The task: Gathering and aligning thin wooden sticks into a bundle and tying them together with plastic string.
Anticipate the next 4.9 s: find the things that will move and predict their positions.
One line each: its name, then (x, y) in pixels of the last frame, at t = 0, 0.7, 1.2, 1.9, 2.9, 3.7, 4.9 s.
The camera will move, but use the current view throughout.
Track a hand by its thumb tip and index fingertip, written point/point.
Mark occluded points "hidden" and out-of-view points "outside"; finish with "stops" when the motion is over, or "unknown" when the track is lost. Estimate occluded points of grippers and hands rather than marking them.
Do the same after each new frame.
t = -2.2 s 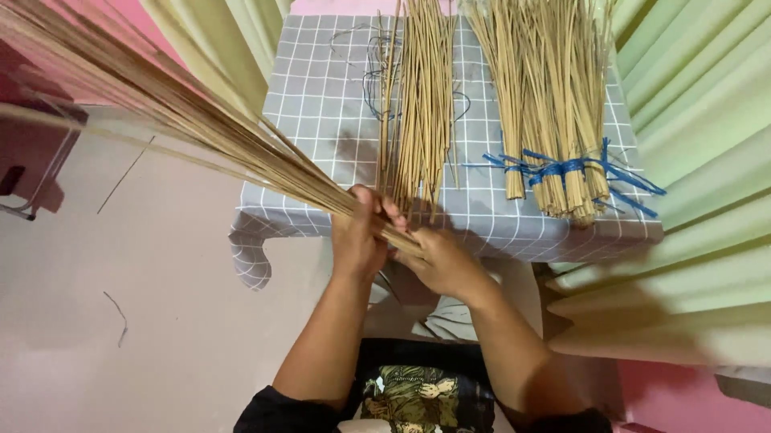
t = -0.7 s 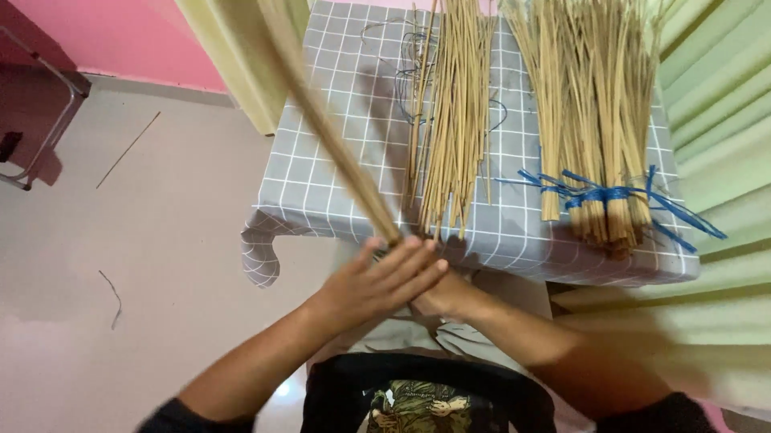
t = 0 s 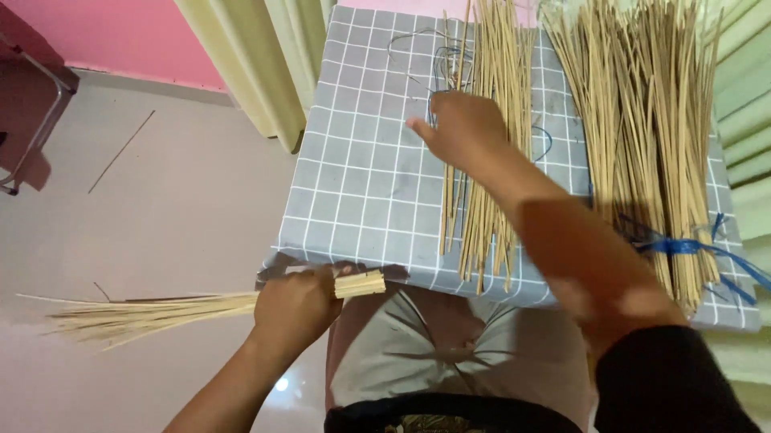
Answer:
bundle of thin wooden sticks: (217, 306) (218, 284) (236, 254) (359, 279) (259, 195) (413, 271) (346, 263)
blue plastic string: (452, 78) (539, 144) (552, 152) (599, 182) (351, 93) (566, 318) (544, 315)
left hand: (335, 297)/(322, 290) (329, 259)/(311, 266) (359, 225)/(333, 237) (506, 362)/(421, 248) (279, 131)/(348, 136) (614, 321)/(534, 289) (566, 307)/(513, 295)
right hand: (422, 125)/(437, 119) (686, 6)/outside unknown

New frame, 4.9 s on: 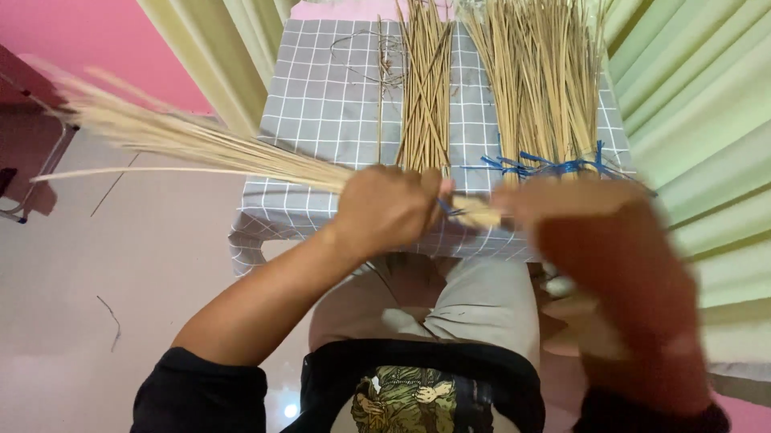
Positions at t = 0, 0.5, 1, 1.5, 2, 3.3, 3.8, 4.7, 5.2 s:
bundle of thin wooden sticks: (283, 164) (285, 173) (282, 174) (282, 169) (287, 179) (296, 178) (299, 179) (291, 187) (310, 196)
blue plastic string: (448, 208) (433, 213) (429, 204) (420, 200) (418, 209) (410, 207) (415, 212) (407, 207) (404, 194)
left hand: (450, 186)/(419, 191) (422, 195)/(414, 183) (411, 193)/(410, 177) (409, 188)/(400, 176) (403, 197)/(402, 187) (411, 176)/(395, 169) (416, 186)/(403, 182) (410, 182)/(394, 180) (398, 171)/(390, 175)
right hand: (526, 186)/(524, 190) (466, 208)/(475, 234) (464, 225)/(466, 227) (473, 212)/(476, 235) (451, 222)/(464, 231) (405, 269)/(399, 272) (418, 280)/(401, 275) (405, 264)/(403, 262) (426, 254)/(409, 238)

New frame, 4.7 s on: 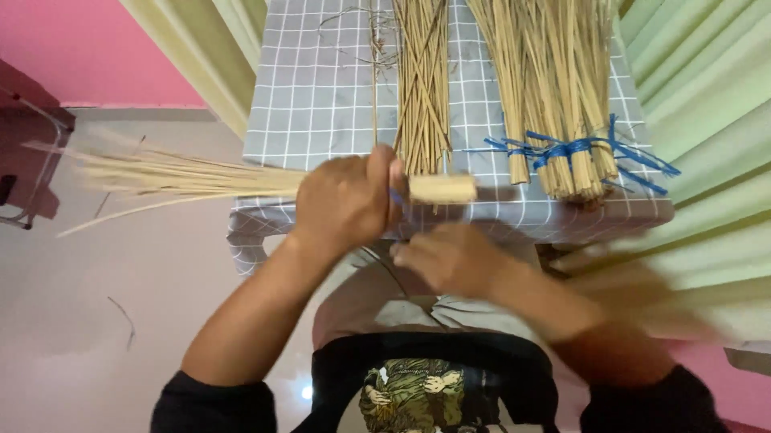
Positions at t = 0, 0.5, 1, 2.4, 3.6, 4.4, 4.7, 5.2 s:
bundle of thin wooden sticks: (271, 183) (292, 192) (286, 209) (399, 127) (390, 137) (398, 142) stops
blue plastic string: (399, 197) (395, 183) (429, 243) (431, 205) (417, 208) (415, 221) (416, 226) (412, 218)
left hand: (400, 171)/(383, 168) (386, 161)/(378, 164) (427, 223)/(408, 212) (429, 209)/(430, 196) (415, 215)/(418, 216) (404, 215)/(413, 203) (410, 222)/(418, 207) (384, 215)/(388, 215)
right hand: (399, 256)/(398, 254) (422, 244)/(403, 229) (428, 204)/(418, 203) (458, 235)/(429, 198) (421, 209)/(414, 201) (429, 203)/(414, 209) (423, 210)/(414, 210) (449, 215)/(446, 218)

